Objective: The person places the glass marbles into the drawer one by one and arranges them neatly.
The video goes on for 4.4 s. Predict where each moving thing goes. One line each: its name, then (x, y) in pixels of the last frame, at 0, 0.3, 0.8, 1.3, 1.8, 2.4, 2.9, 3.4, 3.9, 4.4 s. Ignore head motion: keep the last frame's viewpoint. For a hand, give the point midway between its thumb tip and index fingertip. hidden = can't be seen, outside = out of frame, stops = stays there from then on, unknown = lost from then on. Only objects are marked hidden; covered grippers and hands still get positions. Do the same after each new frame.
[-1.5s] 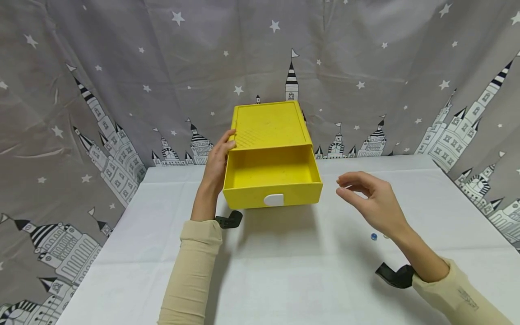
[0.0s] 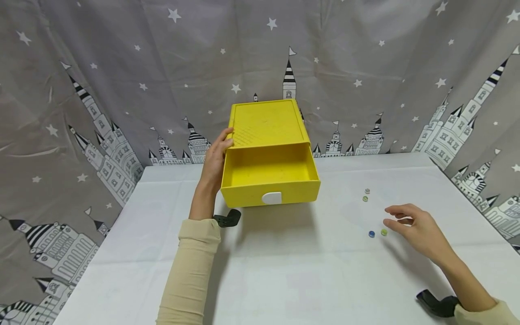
green glass marble: (383, 232) (383, 232) (383, 232) (384, 232) (384, 235) (384, 235) (383, 232) (387, 222) (391, 215) (394, 210)
right hand: (375, 215) (374, 219) (370, 229) (372, 233) (373, 235) (373, 235) (370, 231) (375, 221) (379, 215) (383, 210)

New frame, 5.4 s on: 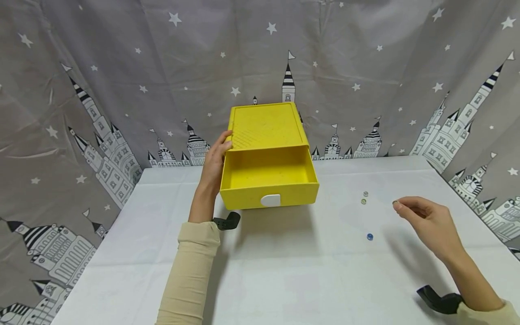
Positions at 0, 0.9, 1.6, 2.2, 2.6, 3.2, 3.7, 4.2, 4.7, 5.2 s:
green glass marble: (395, 203) (341, 187) (317, 171) (306, 171) hidden hidden hidden hidden hidden hidden
right hand: (384, 204) (331, 188) (306, 172) (296, 173) (298, 173) (300, 175) (314, 179) (337, 190) (347, 201) (353, 210)

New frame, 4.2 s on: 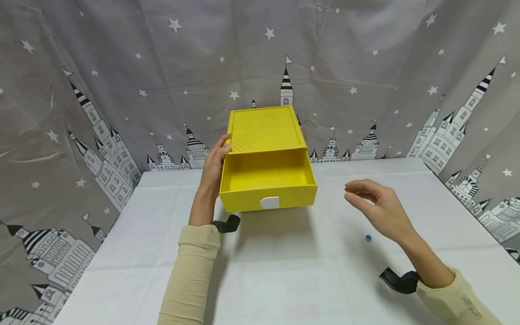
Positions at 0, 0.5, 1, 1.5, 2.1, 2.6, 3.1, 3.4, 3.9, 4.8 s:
blue glass marble: (368, 237) (368, 237) (368, 237) (368, 237) (368, 237) (369, 237) (369, 237) (369, 239) (368, 237) (361, 220)
right hand: (335, 191) (345, 203) (351, 211) (356, 218) (355, 229) (357, 235) (357, 239) (356, 240) (357, 239) (349, 221)

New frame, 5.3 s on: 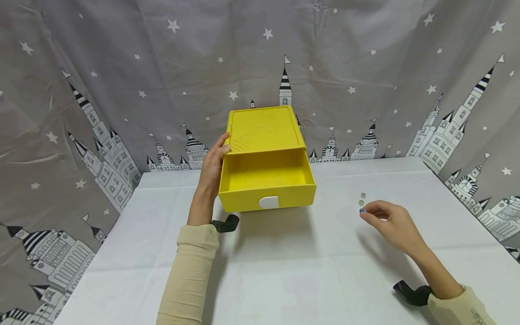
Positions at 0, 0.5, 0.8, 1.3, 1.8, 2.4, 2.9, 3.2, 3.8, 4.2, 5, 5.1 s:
blue glass marble: (362, 210) (359, 202) (353, 197) (336, 186) (318, 174) (302, 167) hidden hidden hidden hidden hidden hidden
right hand: (351, 212) (347, 203) (342, 198) (326, 189) (308, 176) (292, 170) (295, 166) (296, 167) (316, 167) (335, 170) (353, 176) (353, 177)

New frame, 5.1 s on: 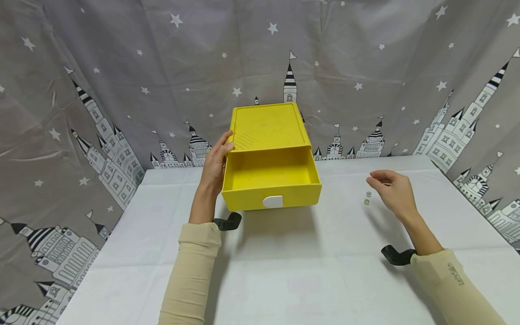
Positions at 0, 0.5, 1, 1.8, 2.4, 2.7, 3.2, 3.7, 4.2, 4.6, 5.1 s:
yellowish clear glass marble: (366, 201) (366, 201) (366, 201) (367, 201) (366, 201) (366, 201) (367, 201) (367, 201) (369, 198) (366, 193) (364, 189)
right hand: (359, 176) (358, 184) (357, 191) (356, 200) (355, 204) (355, 204) (357, 202) (357, 201) (358, 198) (356, 194) (352, 191)

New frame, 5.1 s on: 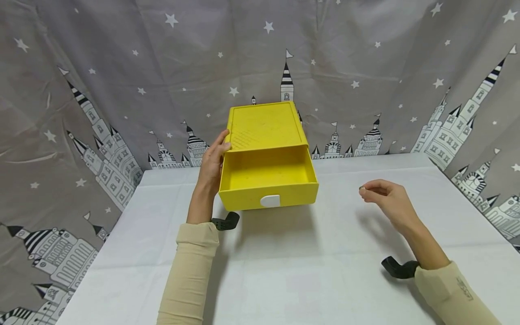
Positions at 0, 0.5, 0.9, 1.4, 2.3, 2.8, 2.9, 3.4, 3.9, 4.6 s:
yellowish clear glass marble: (362, 188) (357, 187) (355, 184) (334, 182) (305, 171) (300, 171) hidden hidden hidden hidden
right hand: (350, 189) (345, 189) (343, 186) (324, 184) (295, 174) (291, 174) (291, 174) (292, 176) (296, 173) (324, 174)

